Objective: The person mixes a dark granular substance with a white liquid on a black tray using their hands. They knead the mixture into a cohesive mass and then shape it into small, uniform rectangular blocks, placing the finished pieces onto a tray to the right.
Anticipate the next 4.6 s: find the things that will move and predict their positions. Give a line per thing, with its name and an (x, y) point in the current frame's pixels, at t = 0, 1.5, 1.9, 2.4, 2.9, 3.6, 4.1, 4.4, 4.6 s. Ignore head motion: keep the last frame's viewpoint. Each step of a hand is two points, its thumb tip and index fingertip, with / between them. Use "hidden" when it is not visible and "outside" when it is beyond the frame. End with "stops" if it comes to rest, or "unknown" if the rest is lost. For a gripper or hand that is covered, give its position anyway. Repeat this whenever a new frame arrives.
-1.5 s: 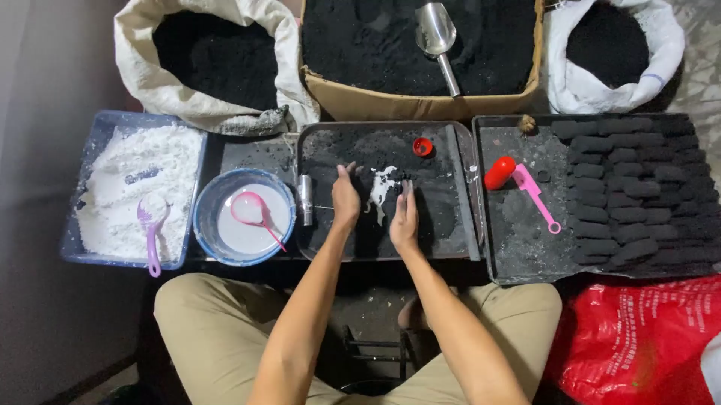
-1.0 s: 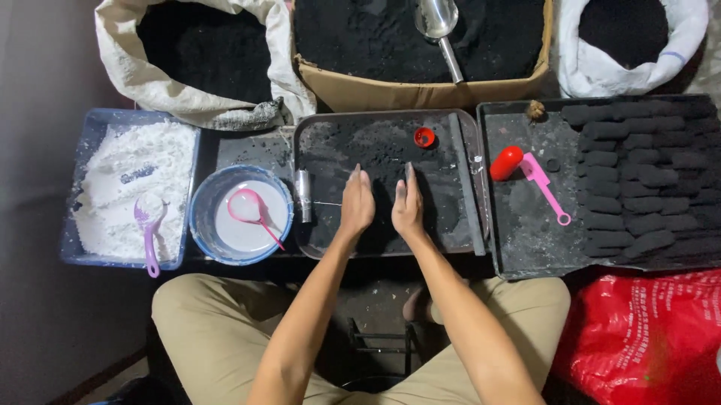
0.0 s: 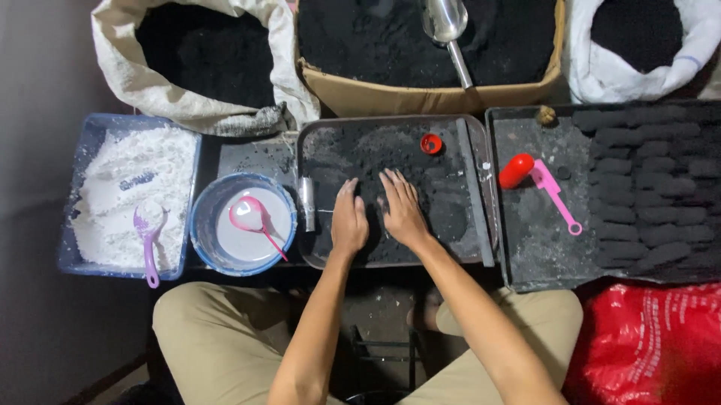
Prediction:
left hand: (358, 198)/(355, 180) (372, 185)/(371, 185) (358, 185)/(370, 167) (362, 189)/(374, 169) (372, 184)/(370, 196) (374, 184)/(372, 189) (371, 190)/(367, 182) (360, 184)/(364, 179) (372, 186)/(382, 176)
right hand: (381, 199)/(381, 175) (386, 203)/(388, 189) (375, 203)/(372, 191) (389, 207)/(385, 182) (390, 196)/(385, 192) (388, 202)/(386, 200) (391, 194)/(394, 197) (368, 209)/(366, 185) (378, 203)/(377, 197)

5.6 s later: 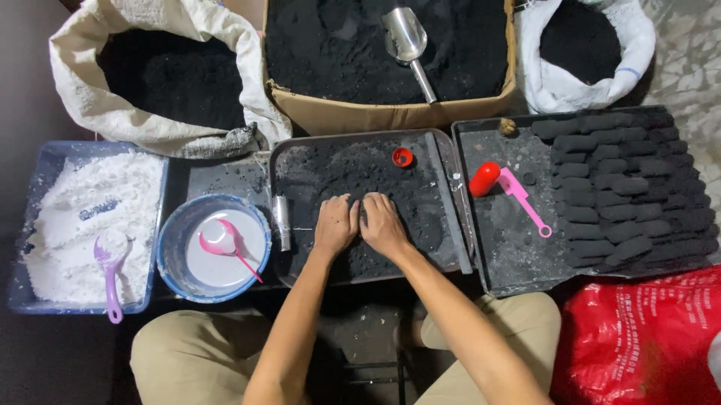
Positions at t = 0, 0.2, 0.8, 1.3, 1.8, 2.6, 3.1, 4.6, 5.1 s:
left hand: (360, 204)/(353, 199) (352, 206)/(347, 195) (347, 205)/(342, 197) (346, 201)/(352, 185) (388, 264)/(340, 208) (364, 228)/(356, 195) (375, 239)/(342, 190) (348, 203)/(344, 209) (371, 221)/(365, 194)
right hand: (363, 217)/(362, 206) (360, 242)/(359, 204) (373, 228)/(382, 191) (353, 223)/(351, 213) (381, 229)/(401, 188) (363, 197)/(366, 198) (370, 181)/(365, 167) (359, 236)/(355, 209) (378, 242)/(379, 193)

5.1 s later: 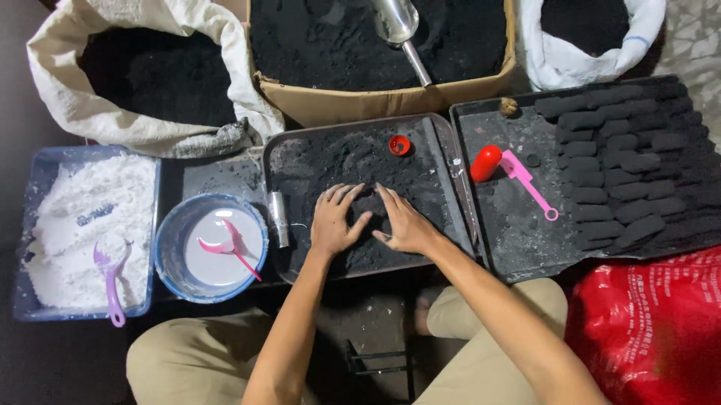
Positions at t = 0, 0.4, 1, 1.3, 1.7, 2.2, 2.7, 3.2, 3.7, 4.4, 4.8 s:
pile of dark granular mixture: (364, 208) (366, 207) (352, 204) (350, 204) (352, 203) (355, 203) (358, 214) (346, 208) (351, 208) (352, 205) (356, 201)
left hand: (369, 215)/(362, 187) (362, 219)/(354, 198) (338, 196)/(342, 180) (340, 196)/(343, 176) (342, 194)/(345, 180) (348, 186)/(348, 190) (346, 207)/(339, 181) (344, 201)/(336, 178) (346, 193)/(341, 195) (349, 191)/(346, 184) (353, 185)/(347, 199)
right hand: (377, 235)/(376, 185) (369, 219)/(373, 187) (356, 189)/(357, 197) (349, 226)/(345, 193) (354, 194)/(349, 185) (357, 237)/(353, 187) (371, 276)/(369, 201) (343, 215)/(340, 185) (366, 211)/(353, 186) (352, 191)/(353, 188) (358, 203)/(365, 169)

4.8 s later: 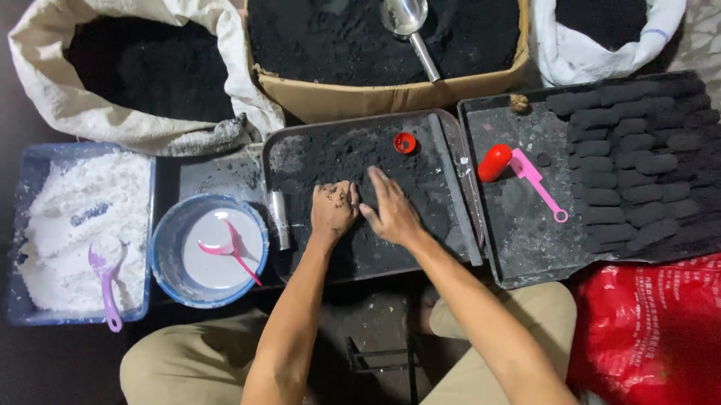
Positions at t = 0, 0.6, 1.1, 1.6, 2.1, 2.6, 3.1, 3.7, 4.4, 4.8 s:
small red cap: (404, 143) (404, 143) (404, 143) (404, 143) (404, 143) (404, 143) (404, 143) (404, 140) (417, 176) (417, 183)
metal cylinder mold: (278, 218) (278, 218) (278, 218) (278, 218) (278, 218) (278, 218) (278, 218) (276, 201) (287, 186) (293, 177)
left hand: (355, 186)/(349, 201) (346, 208)/(342, 185) (343, 207)/(335, 179) (344, 204)/(335, 178) (358, 187)/(357, 161) (344, 178)/(350, 188) (319, 181)/(296, 171) (304, 217)/(287, 194) (278, 196)/(266, 194) (307, 185)/(278, 178)
right hand: (360, 206)/(368, 170) (356, 188)/(362, 183) (377, 190)/(372, 177) (342, 205)/(338, 191) (355, 220)/(384, 170) (350, 191)/(350, 188) (414, 175)/(421, 165) (392, 151)/(414, 124) (408, 185)/(420, 165) (406, 190)/(421, 172)

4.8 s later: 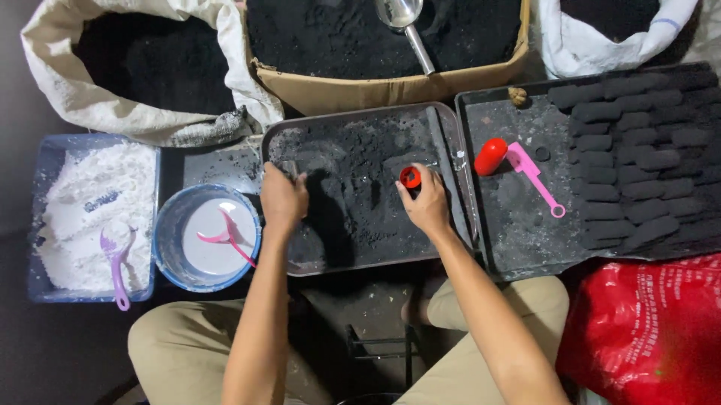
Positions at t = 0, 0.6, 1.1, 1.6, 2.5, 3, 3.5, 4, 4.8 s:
small red cap: (410, 177) (420, 186) hidden hidden (421, 138) stops
metal cylinder mold: (288, 170) (393, 157) (443, 132) (449, 134) stops
pile of dark granular mixture: (357, 197) (357, 197) (357, 197) (357, 197) (340, 198) (339, 200) (348, 204) (342, 196) (335, 195)
left hand: (302, 178)/(274, 171) (402, 151)/(383, 150) (378, 179)/(347, 154) (316, 161)/(295, 144) (305, 164)/(306, 142) (323, 167)/(346, 161) (328, 166)/(340, 156) (339, 172)/(342, 157) (326, 174)/(327, 165)
right hand: (399, 184)/(414, 166) (402, 187)/(412, 176) (442, 161)/(460, 157) (407, 156)/(413, 147) (339, 166)/(333, 156) (332, 218)/(333, 174) (357, 258)/(372, 186) (358, 199)/(341, 165) (329, 196)/(334, 164)

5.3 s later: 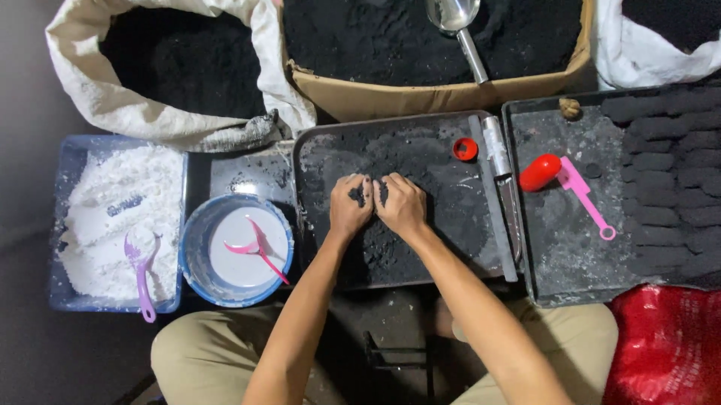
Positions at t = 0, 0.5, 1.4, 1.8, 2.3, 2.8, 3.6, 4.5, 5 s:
pile of dark granular mixture: (373, 209) (368, 207) (378, 209) (374, 210) (379, 215) (381, 215) stops
left hand: (366, 178)/(369, 192) (357, 184)/(362, 178) (363, 177)/(366, 193) (361, 178)/(365, 185) (366, 183)/(364, 187) (358, 176)/(361, 189) (377, 218)/(376, 187) (402, 257)/(362, 206) (382, 240)/(377, 175)
right hand: (373, 183)/(382, 186) (375, 194)/(369, 178) (387, 201)/(399, 157) (372, 198)/(375, 191) (394, 210)/(389, 198) (397, 207)/(394, 194) (393, 202)/(391, 185) (403, 201)/(398, 182) (397, 201)/(394, 180)

